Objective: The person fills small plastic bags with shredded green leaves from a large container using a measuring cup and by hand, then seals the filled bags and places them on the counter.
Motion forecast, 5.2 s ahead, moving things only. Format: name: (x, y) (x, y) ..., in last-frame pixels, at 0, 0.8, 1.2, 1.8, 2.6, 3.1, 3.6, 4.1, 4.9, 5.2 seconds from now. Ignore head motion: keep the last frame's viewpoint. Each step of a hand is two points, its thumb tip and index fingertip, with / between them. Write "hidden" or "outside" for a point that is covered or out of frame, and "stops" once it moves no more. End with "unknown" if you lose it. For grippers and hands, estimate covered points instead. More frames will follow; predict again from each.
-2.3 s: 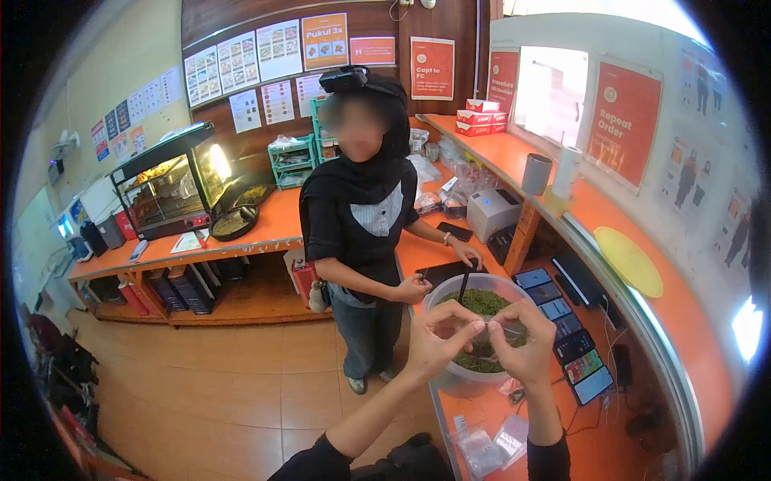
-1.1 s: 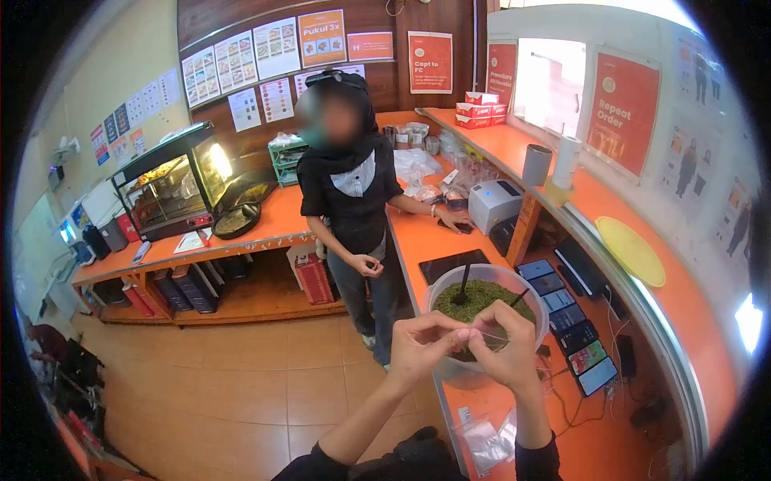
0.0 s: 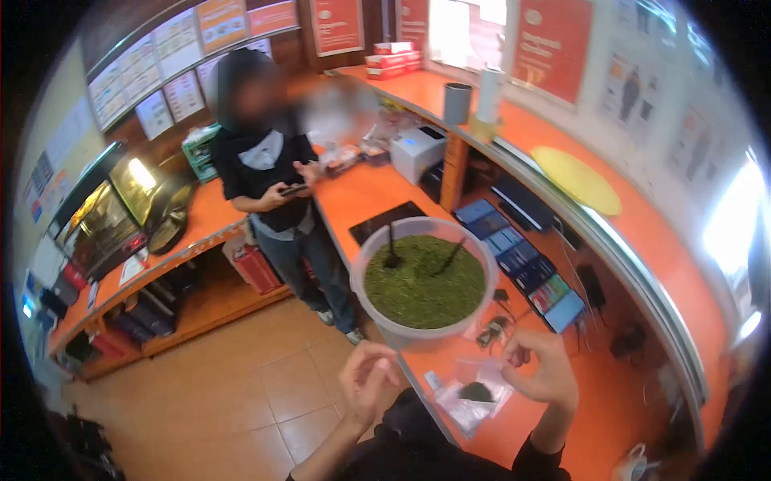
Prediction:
small clear zip bag: hidden hidden hidden (499, 381) (431, 397) (445, 405) (441, 409) (429, 390) (400, 394) (387, 388)
left hand: (384, 356)/(394, 358) (416, 384)/(422, 387) (432, 387)/(436, 391) (442, 383)/(450, 378) (427, 385)/(427, 378) (438, 406)/(439, 411) (435, 402)/(438, 407) (415, 391)/(403, 382) (400, 398)/(393, 378) (401, 388)/(394, 371)
right hand: (502, 369)/(509, 361) (486, 389)/(492, 384) (485, 393)/(491, 391) (514, 376)/(516, 376) (434, 402)/(435, 398) (438, 395)/(445, 395) (437, 409)/(444, 410) (434, 382)/(439, 376) (395, 382)/(397, 379) (402, 376)/(404, 372)

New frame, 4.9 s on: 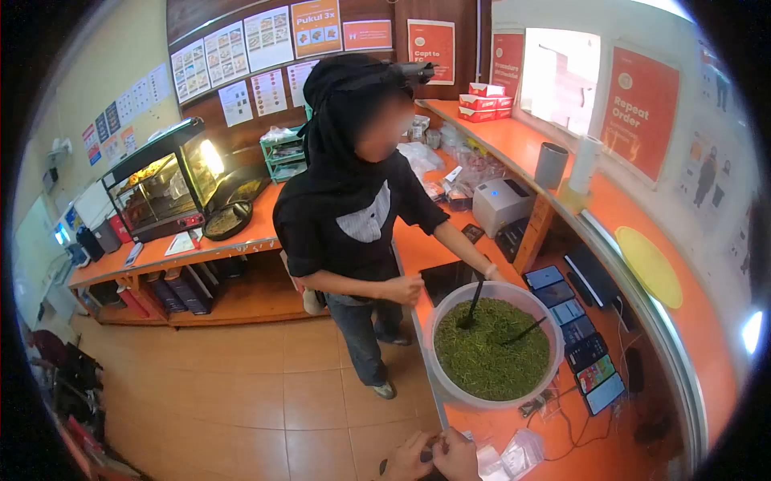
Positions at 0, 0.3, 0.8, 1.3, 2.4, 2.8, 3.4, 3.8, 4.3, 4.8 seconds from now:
black plastic spoon: (523, 332) (523, 332) (523, 332) (515, 337) (546, 307) (536, 302) (531, 315) (528, 323) (525, 331) (525, 331)
small clear zip bag: (436, 449) (424, 440) (406, 427) (377, 429) (497, 324) (517, 320) (510, 316) (510, 338) (508, 369) (559, 391)
left hand: (433, 452)/(433, 432) (437, 442)/(435, 425) (417, 427)/(407, 411) (396, 428)/(380, 413) (503, 339)/(501, 298) (526, 328)/(522, 296) (521, 326)/(508, 294) (506, 325)/(503, 321) (501, 350)/(492, 353) (512, 388)/(514, 379)
right hand: (436, 438)/(439, 435) (442, 432)/(446, 429) (492, 443)/(482, 427) (531, 344)/(526, 332) (567, 304)/(567, 305) (560, 316)/(564, 308) (516, 338)/(526, 300) (524, 338)/(532, 336) (521, 375)/(536, 368) (572, 383)/(575, 380)

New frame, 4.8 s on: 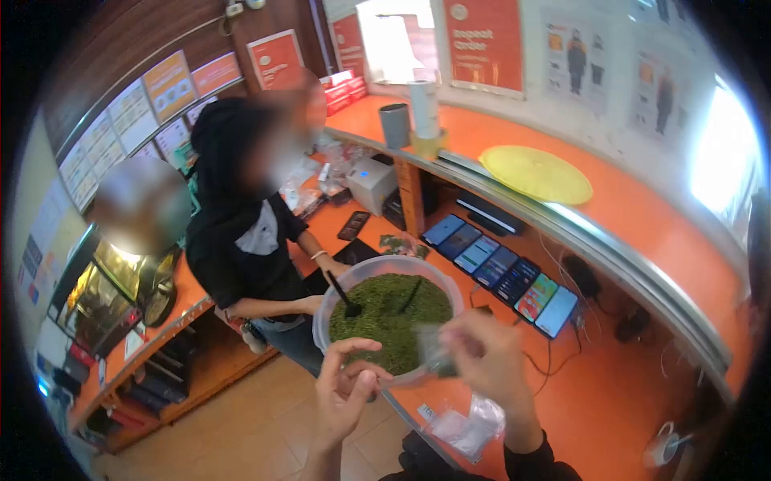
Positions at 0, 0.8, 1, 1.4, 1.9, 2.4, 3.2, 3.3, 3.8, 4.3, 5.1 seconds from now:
black plastic spoon: (410, 296) (410, 296) (410, 296) (410, 296) (410, 296) (410, 296) (410, 296) (410, 296) (403, 302) (401, 292) (398, 275)
small clear zip bag: hidden hidden (485, 402) (450, 415) (427, 427) (429, 439) (424, 426) (419, 425) (394, 426) (320, 410) (391, 295)
left hand: (370, 366)/(373, 356) (387, 415)/(395, 415) (412, 421)/(419, 418) (439, 410)/(453, 406) (417, 429)/(421, 425) (426, 434)/(429, 438) (420, 429)/(400, 400) (425, 433)/(412, 407) (411, 435)/(391, 410) (338, 413)/(317, 395) (403, 305)/(386, 275)
right hand: (449, 338)/(450, 334) (483, 409)/(484, 406) (488, 407)/(487, 402) (446, 423)/(444, 420) (433, 435)/(434, 430) (429, 440)/(435, 439) (438, 419)/(440, 416) (428, 424)/(431, 424) (413, 309)/(401, 301) (408, 293)/(408, 291) (410, 267)/(407, 260)

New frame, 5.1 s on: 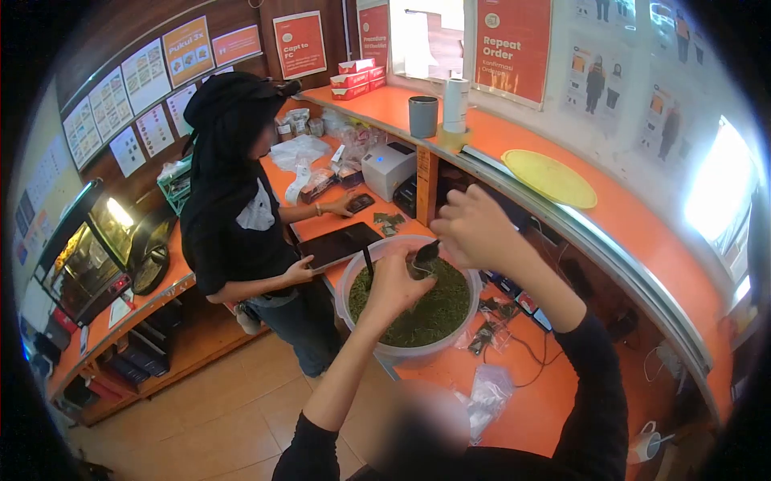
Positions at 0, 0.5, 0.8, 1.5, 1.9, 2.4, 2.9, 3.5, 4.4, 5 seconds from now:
black plastic spoon: (429, 250) hidden hidden hidden hidden (438, 275) stops
small clear zip bag: (419, 269) (409, 265) (407, 258) (418, 274) (451, 274) (499, 309) hidden hidden hidden hidden
bunch of small leaf-filled bags: (484, 337) (484, 337) (484, 337) (484, 337) (484, 337) (484, 337) (484, 337) (484, 337) (481, 330) (500, 321)
left hand: (431, 279)/(416, 250) (416, 263)/(394, 236) (421, 265)/(402, 247) (408, 266)/(404, 262) (429, 254)/(430, 251) (434, 331)/(440, 324) (446, 390)/(451, 387) (485, 385)/(483, 386) (487, 392)/(481, 390) (481, 382)/(478, 382)
right hand: (449, 241)/(446, 234) (441, 285)/(440, 275) (416, 268)/(419, 250) (416, 265)/(421, 259) (476, 264)/(481, 259) (509, 312)/(515, 304) (506, 389)/(505, 385) (501, 379)/(510, 366) (480, 329)/(481, 310) (501, 317)/(505, 312)

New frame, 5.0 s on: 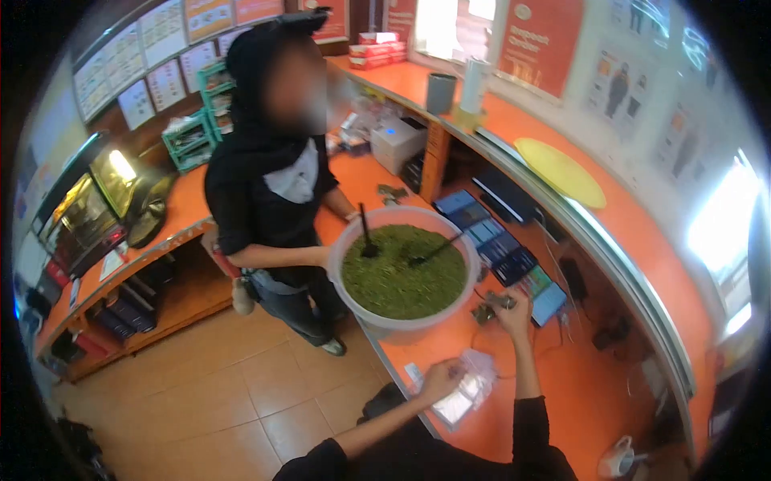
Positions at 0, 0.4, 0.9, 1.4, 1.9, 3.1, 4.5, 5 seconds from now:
small clear zip bag: (467, 376) (466, 373) (466, 372) (473, 364) (473, 363) (477, 369) (452, 397) (450, 387)
bunch of small leaf-filled bags: (494, 307) (533, 377) stops
small leaf-filled bag: hidden (484, 314) (488, 300) (493, 286) (505, 287) hidden hidden hidden
left hand: (466, 368)/(463, 368) (465, 368)/(464, 369) (463, 370)/(463, 367) (470, 361)/(465, 361) (464, 363)/(463, 354) (481, 367)/(475, 355) (449, 404)/(440, 403) (447, 406)/(443, 368)
right hand: (494, 304)/(499, 300) (528, 367)/(540, 361) (474, 287)/(476, 268) (492, 291)/(493, 278) (501, 287)/(502, 280) (477, 373)/(482, 374) (458, 393)/(466, 396) (459, 381)/(454, 377)

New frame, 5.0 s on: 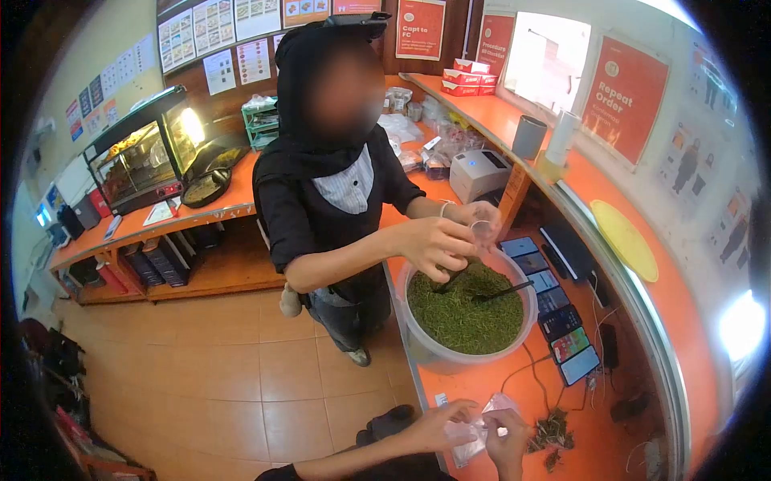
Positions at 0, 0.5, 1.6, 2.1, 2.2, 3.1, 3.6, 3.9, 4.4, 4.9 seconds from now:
black plastic spoon: (501, 292) (501, 292) (510, 275) (495, 287) (502, 284) (515, 251) (510, 277) (507, 289) stops
small clear zip bag: (477, 424) (461, 416) (367, 338) (377, 270) (432, 284) (489, 273) (482, 276) (499, 315) (498, 392) (528, 456)
left hand: (469, 442)/(476, 405) (460, 422)/(465, 397) (384, 352)/(377, 346) (374, 282)/(351, 260) (431, 300)/(420, 264) (494, 282)/(493, 244) (493, 288)/(480, 256) (485, 301)/(483, 290) (482, 374)/(482, 365) (512, 437)/(509, 435)
right hand: (487, 421)/(484, 416) (469, 412)/(470, 410) (524, 273)/(524, 259) (499, 286)/(505, 285) (506, 283)/(512, 281) (535, 263)/(541, 253) (506, 302)/(507, 257) (514, 302)/(518, 303) (510, 375)/(515, 375) (545, 455)/(552, 456)

